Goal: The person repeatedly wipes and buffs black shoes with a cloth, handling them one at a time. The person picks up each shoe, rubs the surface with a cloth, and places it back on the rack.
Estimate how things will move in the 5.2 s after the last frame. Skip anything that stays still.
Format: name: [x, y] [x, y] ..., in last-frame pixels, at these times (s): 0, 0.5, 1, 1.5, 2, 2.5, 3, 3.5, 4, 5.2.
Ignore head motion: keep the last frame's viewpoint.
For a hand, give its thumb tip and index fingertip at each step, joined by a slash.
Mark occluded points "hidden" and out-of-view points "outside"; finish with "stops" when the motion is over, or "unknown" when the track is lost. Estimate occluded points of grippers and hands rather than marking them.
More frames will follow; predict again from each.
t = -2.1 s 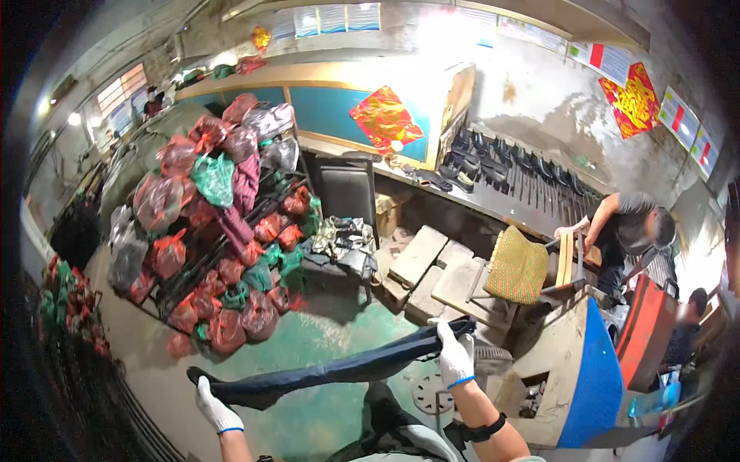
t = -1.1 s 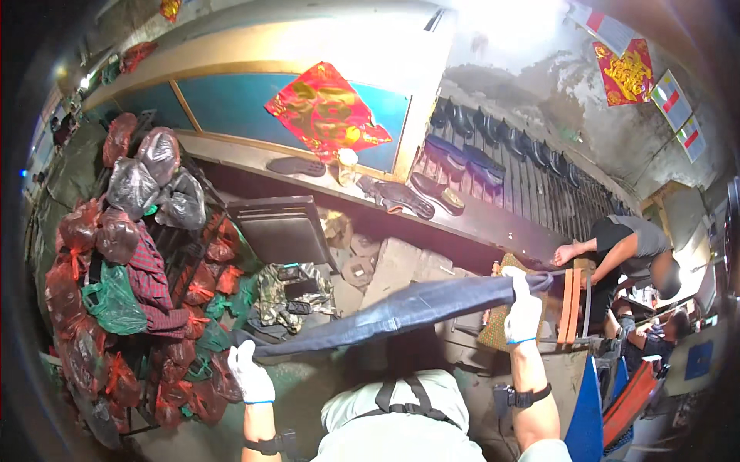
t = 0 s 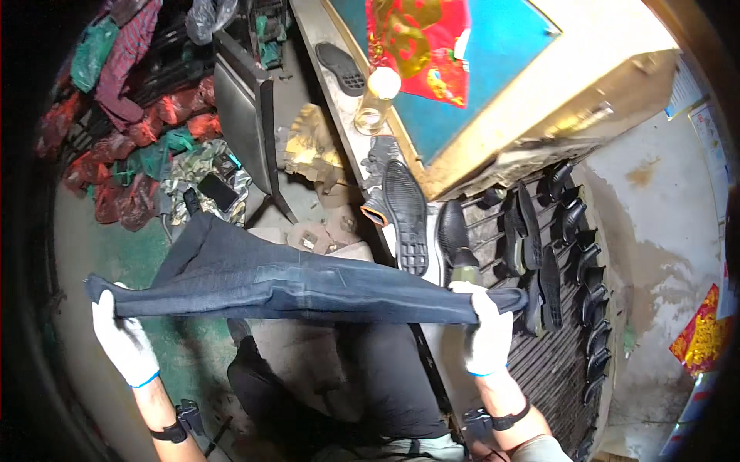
blue denim cloth: [295, 283] [374, 397] [357, 403] [387, 409] [395, 388] outside stops
black rubber sole: [550, 283] [550, 283] [550, 283] [550, 283] [550, 283] [548, 284] [429, 394] [382, 424] [389, 424] [361, 422]
black loafer upper on last: [532, 300] [532, 300] [532, 300] [532, 300] [532, 300] [532, 300] [532, 300] [536, 305] [494, 374] [402, 417]
left hand: [103, 296]/[103, 279] [126, 447]/[116, 425] outside outside/[250, 457] [418, 461]/[429, 440] [398, 459]/[409, 441] [460, 419]/[449, 373] [384, 416]/[385, 376] [377, 434]/[396, 382] [366, 439]/[385, 376]
right hand: [478, 294]/[459, 289] [507, 368]/[498, 356] [462, 412]/[458, 410] [487, 390]/[505, 378] [452, 392]/[459, 368] [536, 322]/[562, 304] [488, 404]/[517, 383] [537, 311]/[531, 305] [492, 416]/[481, 379] [414, 459]/[429, 407]

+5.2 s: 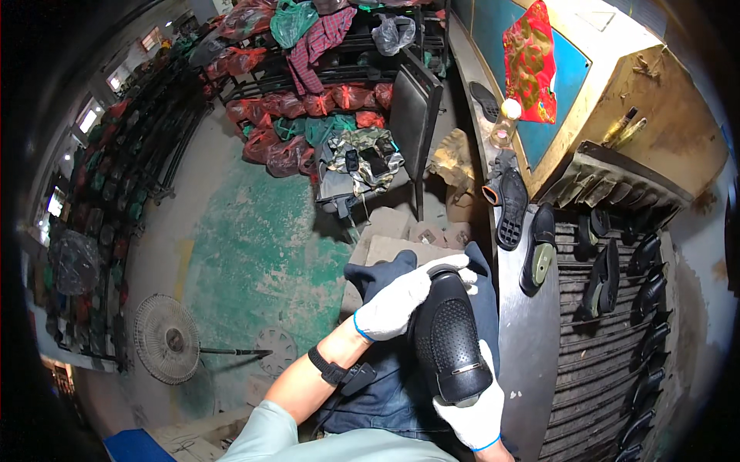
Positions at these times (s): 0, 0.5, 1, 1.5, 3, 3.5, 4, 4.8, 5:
black rubber sole: [416, 323] [417, 329] [415, 319] [412, 314] [473, 334] [483, 335] [486, 342] [461, 362] [454, 359]
black loafer upper on last: [452, 337] [446, 326] [443, 312] [437, 309] [414, 316] [455, 332] [464, 343] [437, 361] [432, 357]
left hand: [429, 278]/[462, 261] [449, 310]/[456, 254] [446, 295]/[444, 239] [440, 282]/[436, 246] [366, 303]/[399, 286] [439, 308]/[451, 300] [448, 324]/[459, 316] [437, 370]/[443, 364] [431, 371]/[436, 362]
right hand: [433, 402]/[477, 346] [427, 389]/[471, 337] [425, 374]/[470, 324] [420, 371]/[466, 320] [509, 334]/[491, 303] [499, 328]/[478, 307] [494, 335]/[479, 312] [478, 378]/[469, 361] [461, 382]/[457, 364]

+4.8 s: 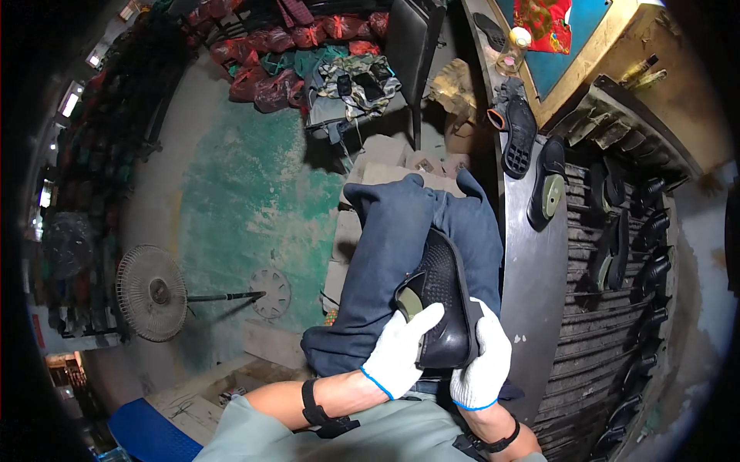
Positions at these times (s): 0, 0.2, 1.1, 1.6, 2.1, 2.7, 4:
black rubber sole: [466, 303] [458, 300] [455, 292] [462, 304] [459, 293] [471, 272] [469, 319]
black loafer upper on last: [437, 300] [432, 297] [428, 303] [431, 308] [428, 302] [441, 294] [488, 318]
left hand: [437, 311]/[444, 304] [430, 312]/[436, 301] [421, 343]/[417, 297] [428, 352]/[405, 284] [440, 336]/[415, 290] [450, 330]/[441, 272] [453, 264]/[456, 232]
right hand: [483, 323]/[474, 302] [464, 327]/[460, 305] [455, 299]/[464, 271] [461, 256]/[468, 247] [469, 246]/[471, 246] [478, 244]/[473, 244] [530, 333]/[485, 303]

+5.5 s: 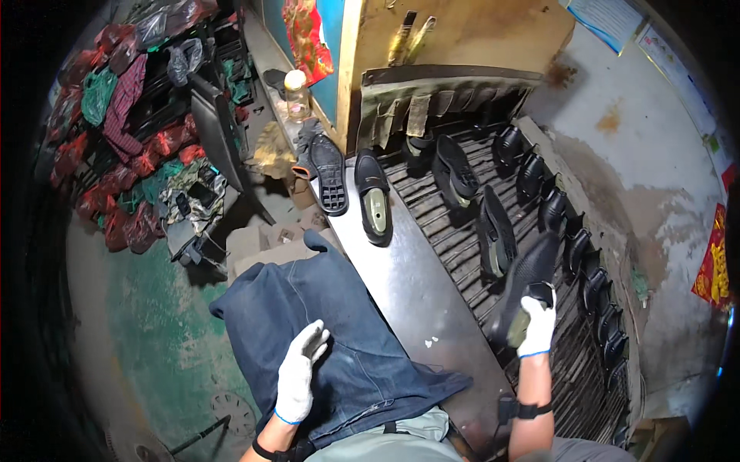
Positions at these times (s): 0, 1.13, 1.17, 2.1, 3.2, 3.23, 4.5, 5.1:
black rubber sole: [504, 298] [501, 326] stops
black loafer upper on last: [528, 283] [526, 315] stops
black rubber sole: [499, 226] [323, 350] [322, 350] [297, 298] [315, 331] [314, 332] [368, 287] [365, 302]
black loafer upper on last: [488, 243] [499, 234] [498, 233] [330, 324] [308, 321] [308, 321] [271, 313] [305, 316]
left hand: [304, 354]/[315, 326] [317, 332]/[319, 298] [313, 330]/[313, 295] [235, 288]/[267, 249] [278, 307]/[268, 252] [277, 306]/[268, 253] [301, 318]/[297, 302] [273, 308]/[281, 288]
right hand: [522, 303]/[532, 286] [488, 264]/[508, 244] [489, 263]/[508, 242] [344, 398]/[352, 318] [331, 383]/[339, 313] [329, 383]/[338, 313] [356, 314]/[341, 246] [326, 306]/[310, 281]

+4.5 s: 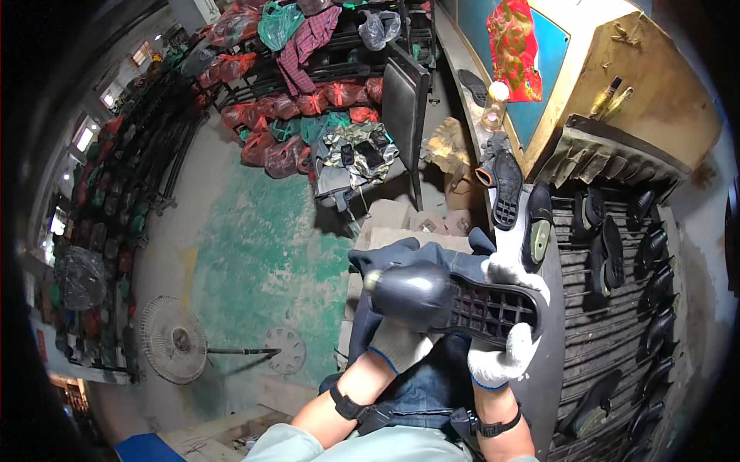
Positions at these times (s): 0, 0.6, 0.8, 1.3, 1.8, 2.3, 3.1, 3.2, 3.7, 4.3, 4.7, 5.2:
black rubber sole: [488, 312] [476, 312] [481, 313] [479, 322] [459, 350] [463, 349] [456, 347] [457, 345] [462, 344] [458, 333] [451, 355] [442, 334]
black loafer upper on last: [410, 293] [447, 309] [457, 311] [457, 321] [436, 352] [439, 348] [432, 346] [433, 347] [437, 344] [482, 328] [476, 346] [469, 326]
left hand: [432, 311]/[433, 295] [432, 292]/[443, 277] [444, 296]/[452, 280] [451, 315]/[452, 294] [431, 348]/[425, 337] [442, 356]/[429, 340] [426, 386]/[407, 340] [427, 385]/[408, 340] [437, 384]/[411, 336] [424, 313]/[427, 276] [450, 284]/[452, 256] [441, 298]/[440, 268]
right hand: [519, 333]/[522, 267] [488, 314]/[472, 283] [493, 312]/[475, 285] [493, 314]/[471, 290] [472, 371]/[472, 343] [476, 370]/[469, 351] [457, 343]/[460, 327] [459, 343]/[457, 332] [466, 333]/[476, 313] [500, 363]/[456, 344] [495, 368]/[448, 356] [469, 361]/[468, 323]

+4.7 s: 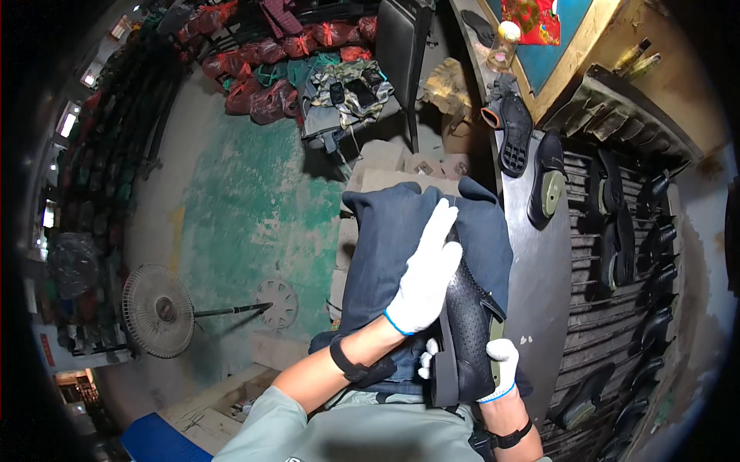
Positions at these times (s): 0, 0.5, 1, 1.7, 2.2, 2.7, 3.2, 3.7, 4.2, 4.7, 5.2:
black rubber sole: [444, 329] [434, 303] [445, 246] [591, 333] [600, 333] stops
black loafer upper on last: [473, 321] [466, 296] [475, 249] [610, 327] [608, 339] stops
black rubber sole: [624, 246] [624, 246] [624, 246] [624, 246] [636, 255] [488, 278] [485, 282] [459, 234] [439, 257] stops
black loafer upper on last: [609, 256] [609, 256] [609, 256] [609, 256] [609, 256] [617, 253] [598, 286] [494, 272] [471, 268] [473, 260] [463, 250]
left hand: [447, 246]/[451, 210] [436, 262]/[435, 223] [434, 284]/[460, 286] [431, 271]/[458, 286] [504, 289]/[510, 277] [482, 274]/[485, 253] [483, 232]/[500, 214] [452, 185]/[479, 173] [452, 189]/[479, 176] [464, 212]/[478, 177] [470, 221]/[457, 167]
right hand: [492, 346]/[440, 327] [464, 337]/[466, 290] [436, 320]/[505, 268] [599, 333]/[607, 333] [616, 266]/[628, 262] [604, 275]/[622, 271] [604, 315]/[581, 284] [474, 344]/[525, 279] [457, 344]/[502, 277] [456, 336]/[501, 272] [448, 323]/[490, 264]

